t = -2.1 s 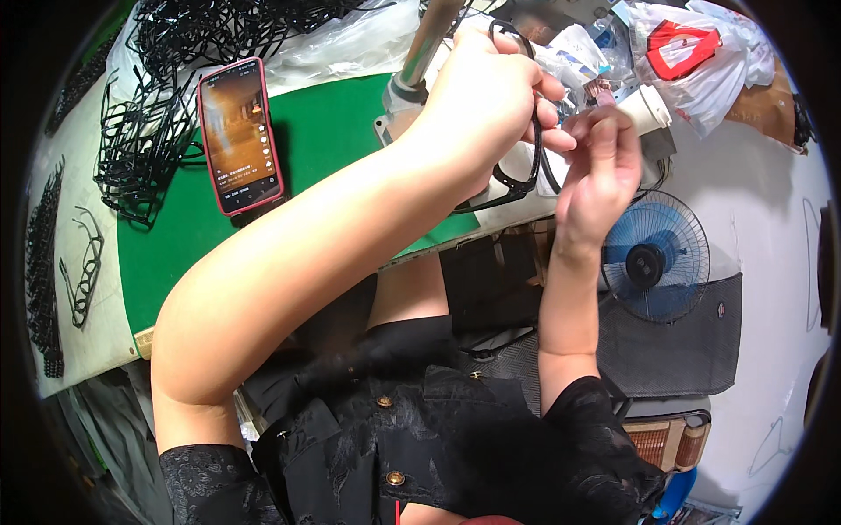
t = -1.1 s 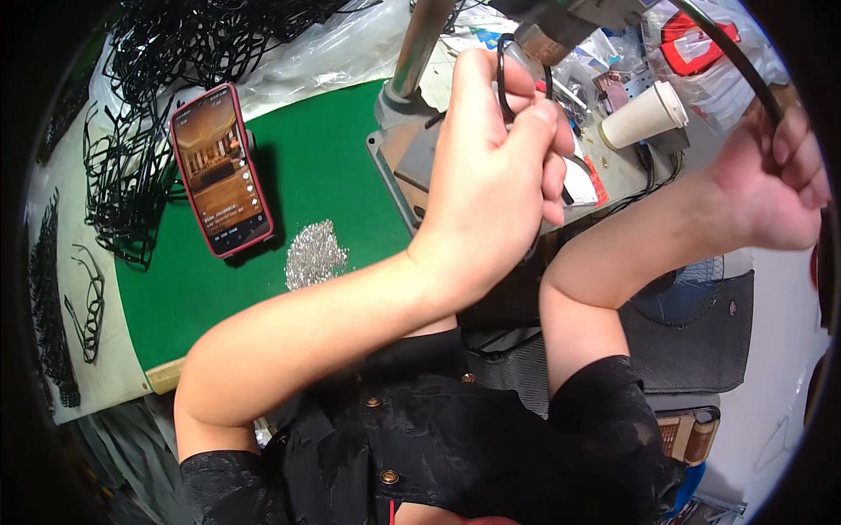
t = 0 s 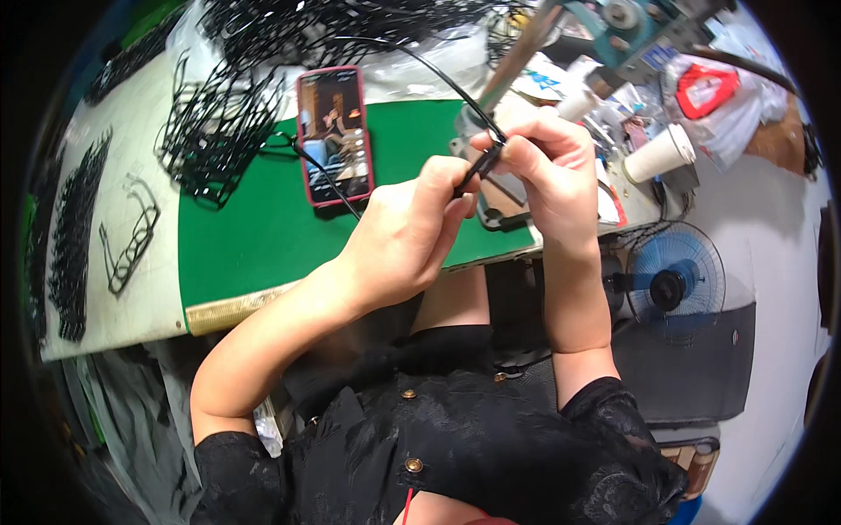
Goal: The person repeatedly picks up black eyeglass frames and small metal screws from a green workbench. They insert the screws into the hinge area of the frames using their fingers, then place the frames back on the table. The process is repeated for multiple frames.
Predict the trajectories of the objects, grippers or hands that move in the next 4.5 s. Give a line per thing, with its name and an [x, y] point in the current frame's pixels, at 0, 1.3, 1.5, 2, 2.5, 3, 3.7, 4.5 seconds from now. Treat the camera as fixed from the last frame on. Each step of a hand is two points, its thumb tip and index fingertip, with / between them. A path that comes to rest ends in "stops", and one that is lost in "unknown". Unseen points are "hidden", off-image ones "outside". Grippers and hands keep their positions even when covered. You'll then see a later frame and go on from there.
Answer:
black eyeglass frame: [467, 171] [168, 297] [193, 307] [192, 254] [230, 248] [261, 240] [271, 246] [405, 236]
left hand: [461, 202]/[469, 176] [113, 277]/[131, 262] [126, 285]/[150, 295] [200, 282]/[191, 216] [254, 252]/[225, 195] [281, 260]/[261, 203] [285, 258]/[264, 203] [404, 286]/[396, 206]
right hand: [496, 147]/[484, 137] [452, 260]/[447, 241] [456, 245]/[452, 235] [456, 263]/[450, 244] [460, 240]/[457, 235] [450, 242]/[451, 237] [443, 249]/[448, 240] [478, 201]/[479, 209]

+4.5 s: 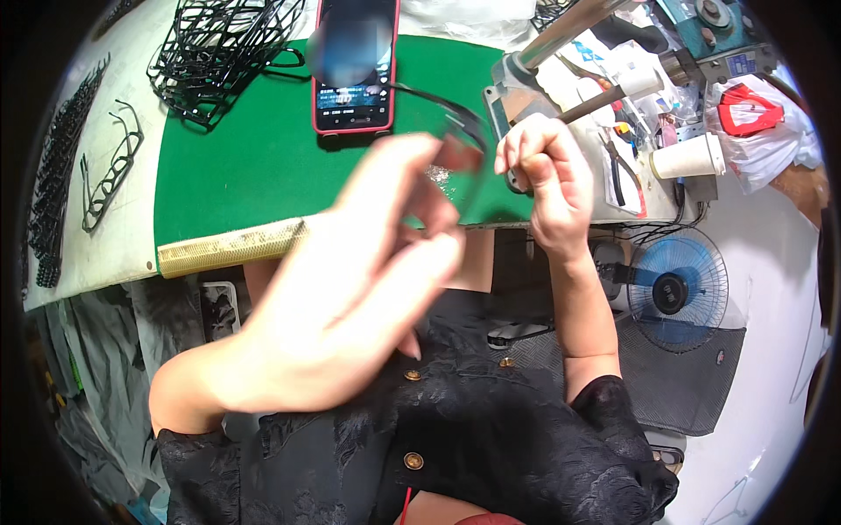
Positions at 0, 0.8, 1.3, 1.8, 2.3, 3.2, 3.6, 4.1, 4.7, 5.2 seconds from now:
black eyeglass frame: [444, 177] [525, 247] [525, 251] [524, 248] [523, 244] [515, 238] [514, 235] [505, 235] [379, 179] [398, 175]
left hand: [436, 244]/[434, 138] [525, 297]/[528, 219] [522, 303]/[531, 235] [527, 302]/[542, 235] [525, 291]/[536, 223] [519, 283]/[530, 212] [516, 282]/[525, 213] [520, 265]/[529, 202] [401, 151]/[418, 107] [431, 175]/[444, 114]
right hand: [524, 156]/[521, 165] [559, 186]/[555, 186] [553, 193]/[551, 195] [550, 200]/[552, 196] [541, 198]/[551, 188] [531, 185]/[544, 180] [522, 187]/[541, 179] [533, 169]/[549, 158] [466, 206]/[468, 202] [455, 196]/[466, 192]

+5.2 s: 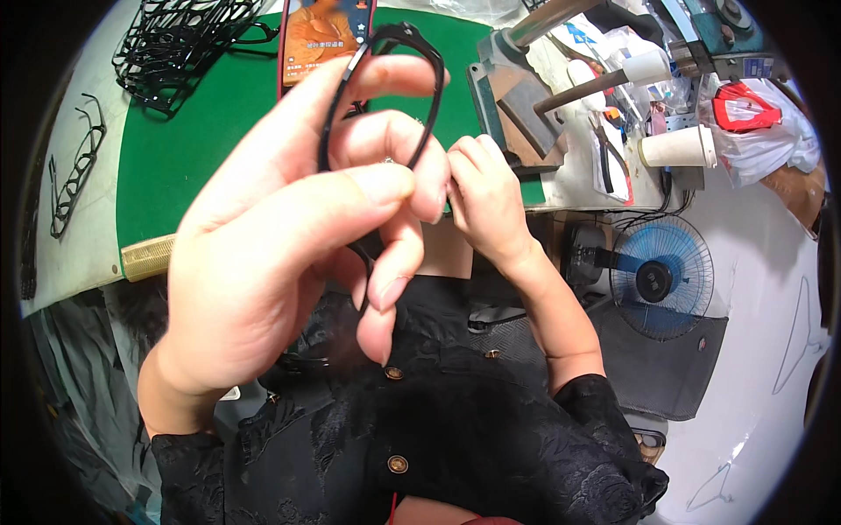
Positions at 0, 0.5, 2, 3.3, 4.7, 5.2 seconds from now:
black eyeglass frame: [368, 164] [447, 185] [501, 212] [622, 112] [649, 130] [647, 98]
left hand: [411, 166]/[426, 89] [481, 203]/[484, 117] [520, 260]/[523, 187] [659, 88]/[639, 68] [675, 108]/[669, 105] [666, 110]/[656, 100]
right hand: [434, 180]/[446, 176] [465, 148]/[472, 147] [546, 143]/[533, 135] [623, 139]/[610, 136] unknown

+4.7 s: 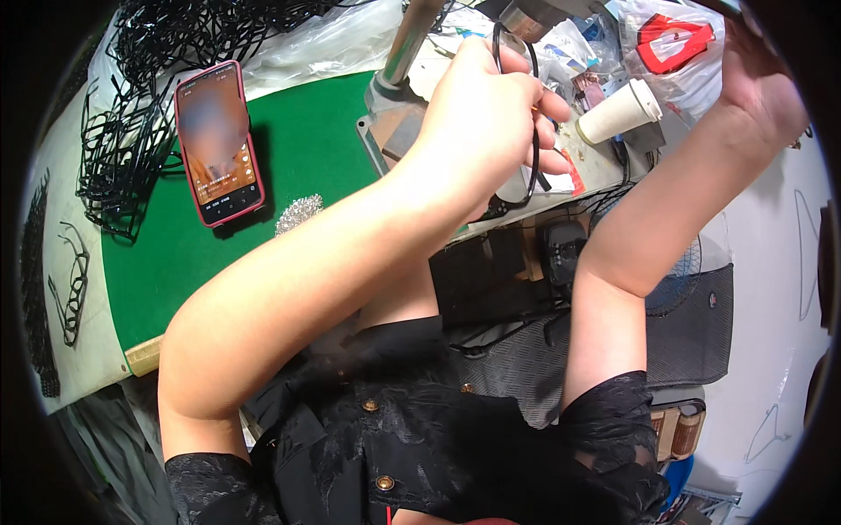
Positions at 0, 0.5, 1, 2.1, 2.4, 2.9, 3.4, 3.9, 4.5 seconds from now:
black eyeglass frame: [520, 121] [508, 85] [472, 81] [103, 340] [86, 395] [80, 362] [89, 336] [76, 311] [76, 311]
tangled bunch of black eyeglass frames: [125, 164] [125, 164] [125, 164] [125, 164] [125, 164] [125, 164] [125, 164] [125, 164] [110, 197]
left hand: [538, 81]/[531, 81] [533, 89]/[518, 82] [477, 85]/[462, 64] [133, 361]/[108, 334] [73, 398]/[59, 376] [66, 375]/[61, 361] [90, 340]/[59, 327] [96, 256]/[85, 234] [66, 172]/[74, 181]

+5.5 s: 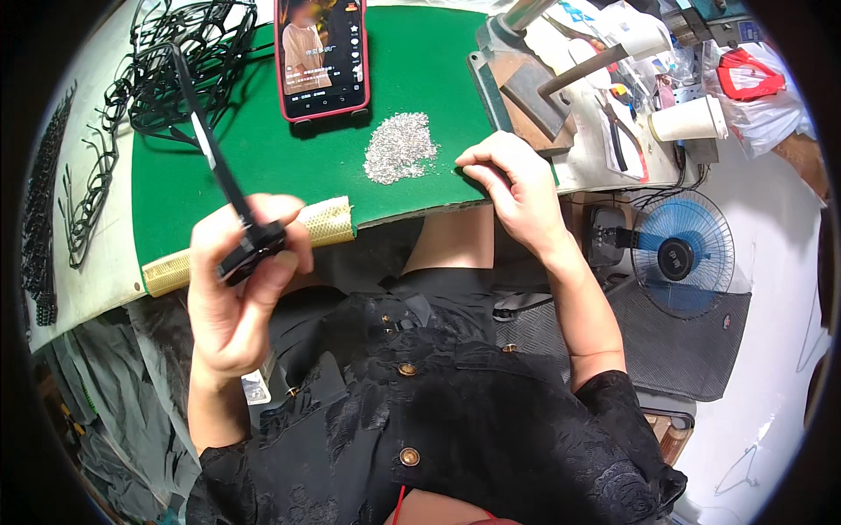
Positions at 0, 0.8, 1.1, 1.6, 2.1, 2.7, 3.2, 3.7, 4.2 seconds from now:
black eyeglass frame: [247, 243] [276, 211] [278, 212] [308, 210] [518, 247] [524, 246] [519, 248] [518, 245] [514, 242]
left hand: [288, 267]/[265, 184] [306, 233]/[293, 159] [310, 233]/[300, 162] [320, 230]/[310, 152] [533, 303]/[535, 210] [527, 304]/[531, 223] [535, 301]/[540, 233] [536, 295]/[542, 229] [527, 292]/[538, 224]
right hand: [472, 169]/[472, 164] [468, 174]/[465, 167] [464, 175]/[468, 169] [459, 169]/[467, 166] [569, 189]/[564, 183] [556, 181]/[558, 180] [572, 187]/[563, 186] [557, 193]/[562, 183] [565, 188]/[560, 180]

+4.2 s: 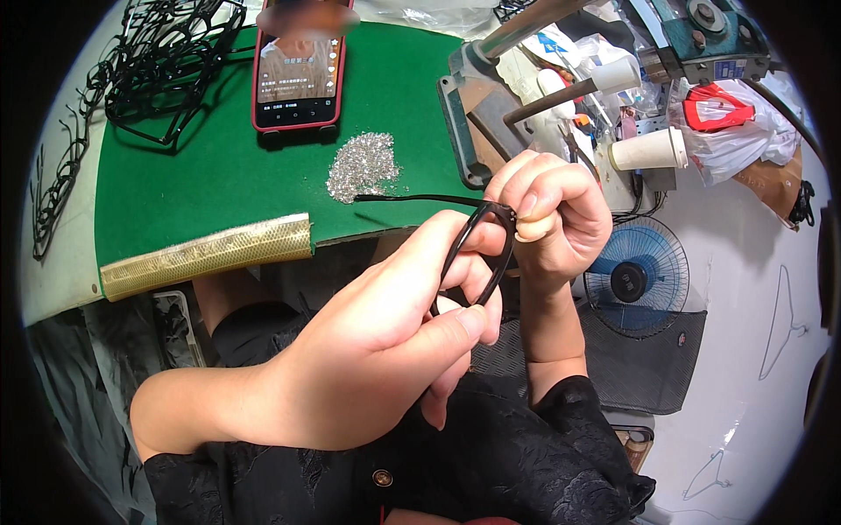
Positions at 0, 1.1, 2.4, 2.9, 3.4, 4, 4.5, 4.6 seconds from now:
black eyeglass frame: [473, 265] [558, 174] [613, 135] [625, 118] [607, 91] [412, 163] [195, 175] [156, 184]
black press lever with red knob: [782, 108] [782, 108] hidden [750, 155] hidden [777, 105] stops
left hand: [487, 313]/[497, 248] [604, 145]/[588, 117] [643, 100]/[632, 91] [644, 113]/[627, 101] [630, 87]/[616, 65] [405, 190]/[422, 150] [241, 208]/[234, 92] [186, 225]/[170, 83]
right hand: [526, 214]/[520, 206] [596, 141]/[591, 134] unknown

